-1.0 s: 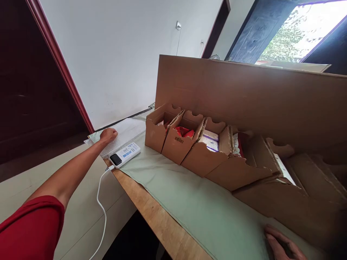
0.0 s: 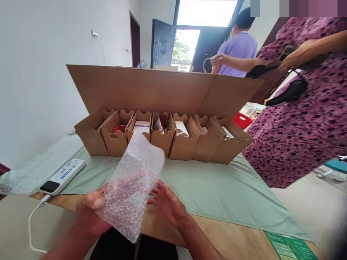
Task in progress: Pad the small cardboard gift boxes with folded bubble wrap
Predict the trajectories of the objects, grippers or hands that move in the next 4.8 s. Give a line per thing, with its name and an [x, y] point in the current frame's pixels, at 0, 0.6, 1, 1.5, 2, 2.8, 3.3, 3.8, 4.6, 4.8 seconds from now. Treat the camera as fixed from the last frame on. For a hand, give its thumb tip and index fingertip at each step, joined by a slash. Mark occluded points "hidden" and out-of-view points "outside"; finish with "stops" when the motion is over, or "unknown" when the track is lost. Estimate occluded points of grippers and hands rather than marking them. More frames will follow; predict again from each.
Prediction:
bubble wrap sheet: [133, 184] [167, 193] [166, 193] [168, 191] [171, 194] [171, 192] [171, 191] [172, 188] [171, 195] [170, 191]
left hand: [105, 188]/[130, 172] [138, 203]/[134, 203] [161, 195]/[163, 179] [145, 231]/[155, 201] [147, 192]/[145, 197] [148, 184]/[145, 186] [151, 193]/[143, 174] [150, 191]/[148, 191] [153, 221]/[168, 208] [160, 231]/[168, 209]
right hand: [163, 182]/[147, 180] [185, 188]/[188, 175] [168, 191]/[167, 177] [197, 232]/[186, 218] [195, 207]/[194, 210] [187, 194]/[188, 194] [188, 185]/[185, 176] [189, 183]/[188, 176] [178, 219]/[174, 215] [182, 212]/[175, 207]

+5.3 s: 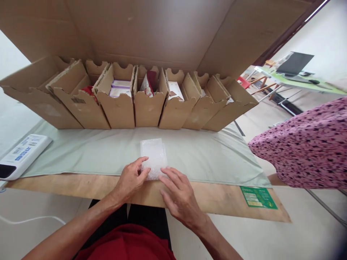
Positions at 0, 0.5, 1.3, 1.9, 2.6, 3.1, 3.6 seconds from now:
bubble wrap sheet: [153, 158] [154, 161] [155, 168] [172, 148] [168, 50] [193, 61] [204, 79]
cardboard box with red snack packets: [149, 100] [149, 100] [149, 100] [149, 100] [149, 100] [152, 98] [142, 127]
left hand: [148, 167]/[149, 159] [144, 178]/[151, 171] [147, 169]/[147, 151] [146, 155]/[145, 134] [139, 145]/[145, 142] [145, 102]/[150, 104] [122, 152]/[133, 151]
right hand: [165, 187]/[158, 174] [160, 174]/[154, 173] [161, 173]/[161, 165] [176, 143]/[176, 141] [173, 45]/[182, 49] [200, 54]/[208, 57] [212, 81]/[221, 72]

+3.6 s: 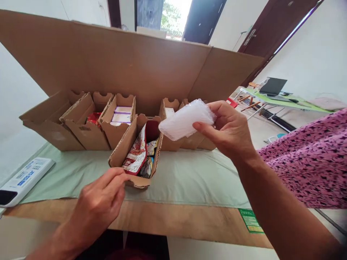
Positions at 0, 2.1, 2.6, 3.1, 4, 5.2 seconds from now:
bubble wrap sheet: [186, 120] [153, 113] stops
cardboard box with red snack packets: [138, 153] [129, 166] [146, 177] [163, 181] [185, 173] [143, 152]
right hand: [191, 123]/[197, 116] [151, 168]/[153, 155] [171, 198]/[180, 188] [181, 205]/[190, 198] [224, 187]/[224, 177] [165, 163]/[158, 152]

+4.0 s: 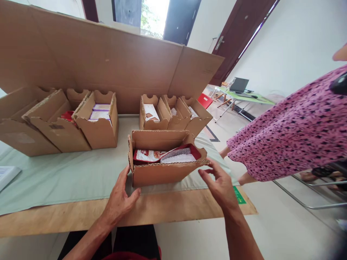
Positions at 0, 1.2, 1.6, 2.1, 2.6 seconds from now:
cardboard box with red snack packets: [165, 159] [122, 143] [130, 122] [128, 114] [128, 114]
left hand: [137, 185]/[132, 169] [140, 202]/[133, 178] [150, 160]/[141, 144] [147, 154]/[143, 139] [116, 175]/[121, 167]
right hand: [199, 167]/[200, 159] [147, 152]/[141, 144] [154, 150]/[148, 148] [152, 152]/[149, 146] [111, 130]/[107, 117]

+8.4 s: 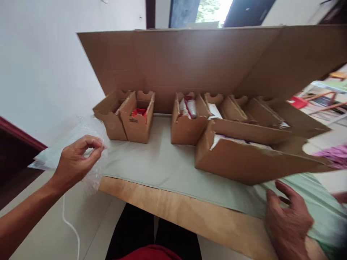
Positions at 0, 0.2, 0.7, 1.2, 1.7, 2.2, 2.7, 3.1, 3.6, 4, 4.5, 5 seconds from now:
bubble wrap sheet: [93, 152] [145, 157] [177, 203] [188, 213] [198, 219] [194, 213] [203, 214] [204, 211] [200, 209] [208, 208] [206, 207] [205, 205]
left hand: [102, 144]/[100, 145] [152, 171]/[155, 176] [165, 194]/[163, 186] [167, 176]/[168, 179] [210, 174]/[207, 149] [161, 180]/[159, 177] [179, 174]/[180, 170] [192, 204]/[197, 189] [163, 231]/[180, 207] [172, 200]/[171, 203] [169, 189]/[168, 181] [179, 198]/[182, 195]

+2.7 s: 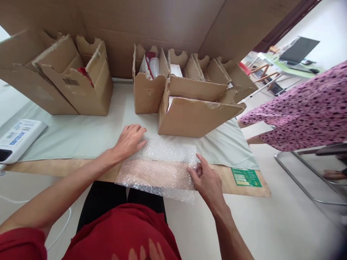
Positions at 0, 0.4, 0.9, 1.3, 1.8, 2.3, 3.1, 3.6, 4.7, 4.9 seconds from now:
bubble wrap sheet: [160, 168] [161, 166] [159, 165] [163, 162] [164, 162] [163, 161] [167, 166] [241, 60] [208, 101] [200, 102]
left hand: [141, 140]/[143, 136] [153, 163]/[158, 150] [127, 189]/[142, 167] [132, 163]/[133, 166] [132, 155]/[131, 149] [141, 160]/[145, 158] [135, 152]/[134, 154] [175, 58]/[173, 62] [187, 94]/[192, 102] [190, 101]/[191, 106]
right hand: [193, 167]/[196, 156] [166, 162]/[164, 150] [185, 192]/[181, 178] [195, 177]/[192, 180] [193, 164]/[196, 159] [183, 169]/[177, 168] [198, 167]/[196, 158] [295, 63]/[295, 68] [217, 94]/[217, 97] [208, 104]/[210, 108]

